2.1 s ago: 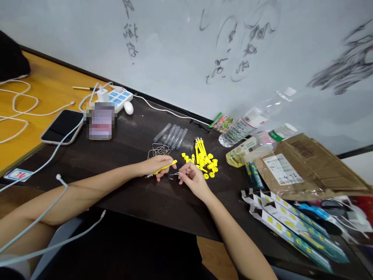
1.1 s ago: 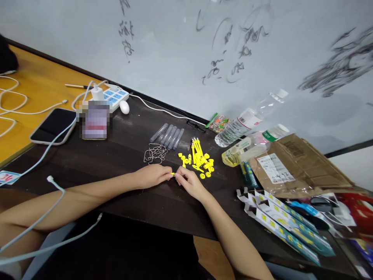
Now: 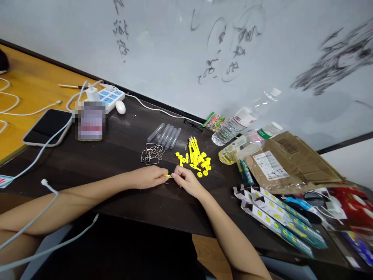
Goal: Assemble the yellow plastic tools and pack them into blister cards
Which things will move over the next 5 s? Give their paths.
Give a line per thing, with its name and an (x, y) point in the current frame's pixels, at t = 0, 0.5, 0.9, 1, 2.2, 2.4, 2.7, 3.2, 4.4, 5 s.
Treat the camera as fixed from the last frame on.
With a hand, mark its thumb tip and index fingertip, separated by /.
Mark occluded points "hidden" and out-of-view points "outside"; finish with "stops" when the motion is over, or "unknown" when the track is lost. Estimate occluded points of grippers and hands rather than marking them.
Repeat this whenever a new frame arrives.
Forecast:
left hand: (169, 178)/(162, 183) (170, 179)/(163, 183) (170, 179)/(163, 184) (170, 179)/(163, 183) (166, 177)/(160, 180) (168, 178)/(163, 184) (169, 176)/(164, 185) (169, 174)/(165, 181) (171, 175)/(165, 179) (174, 173)/(176, 172)

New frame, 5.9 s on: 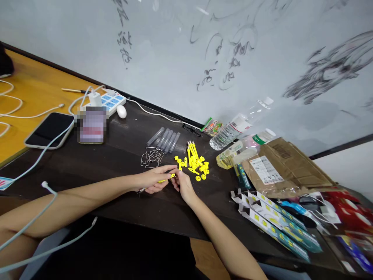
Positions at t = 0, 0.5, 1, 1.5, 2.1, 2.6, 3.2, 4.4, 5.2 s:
yellow plastic rod with round base: (162, 181) (158, 183) (166, 164) (169, 165) (169, 163) (169, 164) (177, 168) (159, 176) (158, 176)
left hand: (174, 176)/(177, 167) (172, 180)/(172, 169) (159, 144)/(168, 151) (171, 169)/(170, 169) (170, 167)/(171, 170) (170, 166)/(168, 172) (173, 175)/(169, 180) (171, 167)/(173, 166) (170, 166)/(174, 164)
right hand: (178, 171)/(170, 179) (173, 174)/(171, 181) (172, 173)/(172, 178) (164, 181)/(166, 186) (164, 184)/(166, 177) (174, 173)/(172, 172) (176, 170)/(175, 172) (167, 177)/(167, 178) (180, 171)/(184, 171)

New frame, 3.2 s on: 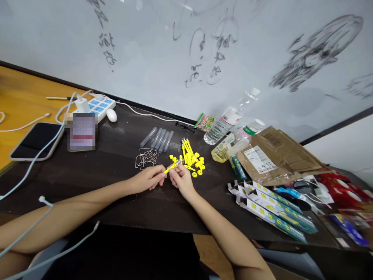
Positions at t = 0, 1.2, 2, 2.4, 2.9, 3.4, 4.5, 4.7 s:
yellow plastic rod with round base: (171, 167) (154, 177) (154, 177) (152, 179) (149, 184) (148, 186) stops
small metal wire hook: hidden (135, 191) (137, 192) (143, 198) (147, 195) (145, 199) (145, 201) (147, 203)
short yellow plastic stem: hidden hidden (180, 163) (173, 168) (176, 170) (172, 174) (170, 177) (170, 177)
left hand: (168, 175)/(164, 180) (165, 167)/(167, 166) (164, 165)/(168, 163) (163, 170)/(165, 167) (166, 169)/(163, 171) stops
right hand: (170, 169)/(170, 171) (162, 177)/(162, 178) (176, 169)/(179, 169) (178, 171)/(178, 172) (171, 171)/(174, 173) (168, 174)/(173, 177) (168, 177)/(168, 183) (169, 177)/(167, 182)

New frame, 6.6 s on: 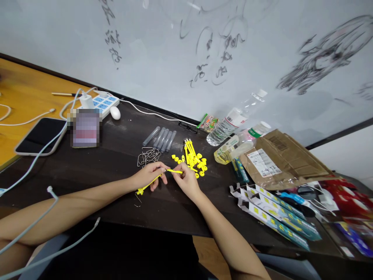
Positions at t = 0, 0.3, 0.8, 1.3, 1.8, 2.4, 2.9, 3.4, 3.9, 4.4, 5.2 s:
yellow plastic rod with round base: (150, 183) (151, 184) (151, 182) (151, 177) (147, 177) (148, 179) (150, 179) (159, 172) (168, 166) (159, 173) (166, 166)
small metal wire hook: (138, 201) (136, 203) (138, 204) (138, 202) (138, 201) (138, 201) (139, 199) (143, 193) (140, 188) hidden hidden
short yellow plastic stem: (175, 172) (176, 169) (172, 167) (169, 161) (167, 159) (168, 162) (170, 162) (179, 158) (186, 159) (182, 163) (190, 159)
clear plastic tube: (171, 141) (171, 141) (171, 141) (171, 141) (171, 139) (190, 148) (182, 152) (178, 156) (186, 158) (180, 164) (191, 159)
left hand: (168, 169)/(169, 170) (170, 173)/(171, 176) (166, 172)/(168, 172) (166, 164)/(165, 166) (163, 162)/(159, 163) (166, 165)/(161, 167) (166, 166)/(164, 166) (163, 171)/(166, 157) (166, 166)/(166, 163) (162, 157)/(168, 163) (164, 158)/(166, 161)
right hand: (173, 172)/(175, 174) (175, 170)/(175, 167) (180, 172)/(175, 165) (170, 142)/(174, 148) (170, 140)/(173, 149) (186, 152)/(184, 158) (174, 161)/(174, 163) (173, 163)/(175, 165) (177, 162)/(178, 160) (161, 174)/(160, 170) (169, 167)/(169, 163)

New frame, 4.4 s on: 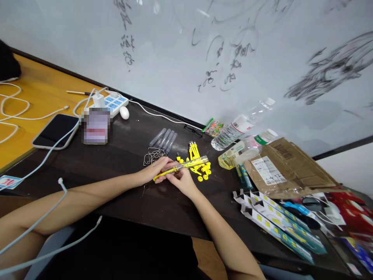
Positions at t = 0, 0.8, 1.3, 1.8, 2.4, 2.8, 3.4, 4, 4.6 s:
yellow plastic rod with round base: (166, 173) (173, 167) (175, 168) (182, 167) (183, 167) (184, 165) (184, 164) (183, 167) (182, 169)
short yellow plastic stem: (188, 165) (197, 161) (198, 163) (204, 153) (207, 153) (207, 150) (208, 154) (207, 155) (207, 158)
clear plastic tube: (190, 164) (200, 160) (191, 165) (193, 160) (196, 160) (195, 158) (197, 159) (195, 161) (194, 164)
left hand: (169, 157)/(173, 164) (170, 159)/(172, 162) (170, 157)/(173, 155) (172, 174)/(174, 170) (176, 171)/(173, 181) (175, 174)/(172, 177) (173, 172)/(170, 177) (173, 176)/(170, 178) (173, 176)/(169, 179)
right hand: (167, 174)/(166, 170) (175, 168)/(175, 164) (166, 174)/(166, 169) (174, 173)/(173, 169) (176, 173)/(174, 169) (175, 171)/(175, 170) (179, 164)/(177, 170) (183, 164)/(181, 176) (181, 165)/(180, 177)

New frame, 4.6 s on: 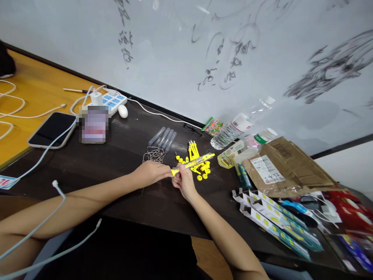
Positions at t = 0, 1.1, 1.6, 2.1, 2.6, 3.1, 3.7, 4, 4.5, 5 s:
yellow plastic rod with round base: (182, 168) (177, 166) (164, 150) (160, 146) (162, 147) (165, 151) stops
short yellow plastic stem: (206, 157) (203, 172) (189, 152) (186, 145) (186, 148) (187, 155) (188, 159) stops
clear plastic tube: (194, 163) (189, 168) (175, 150) (171, 145) (173, 147) (174, 153) (176, 156) stops
left hand: (172, 175)/(168, 178) (171, 162)/(165, 168) (155, 145)/(150, 153) (152, 142)/(147, 151) (153, 143)/(148, 152) (156, 146)/(151, 155) stops
right hand: (181, 164)/(180, 176) (168, 172)/(171, 176) (194, 164)/(192, 161) (176, 153)/(176, 153) (192, 150)/(192, 153) (199, 158)/(200, 159) (196, 159)/(198, 160) (196, 161)/(196, 159) (194, 161)/(195, 161) (197, 160)/(197, 158)

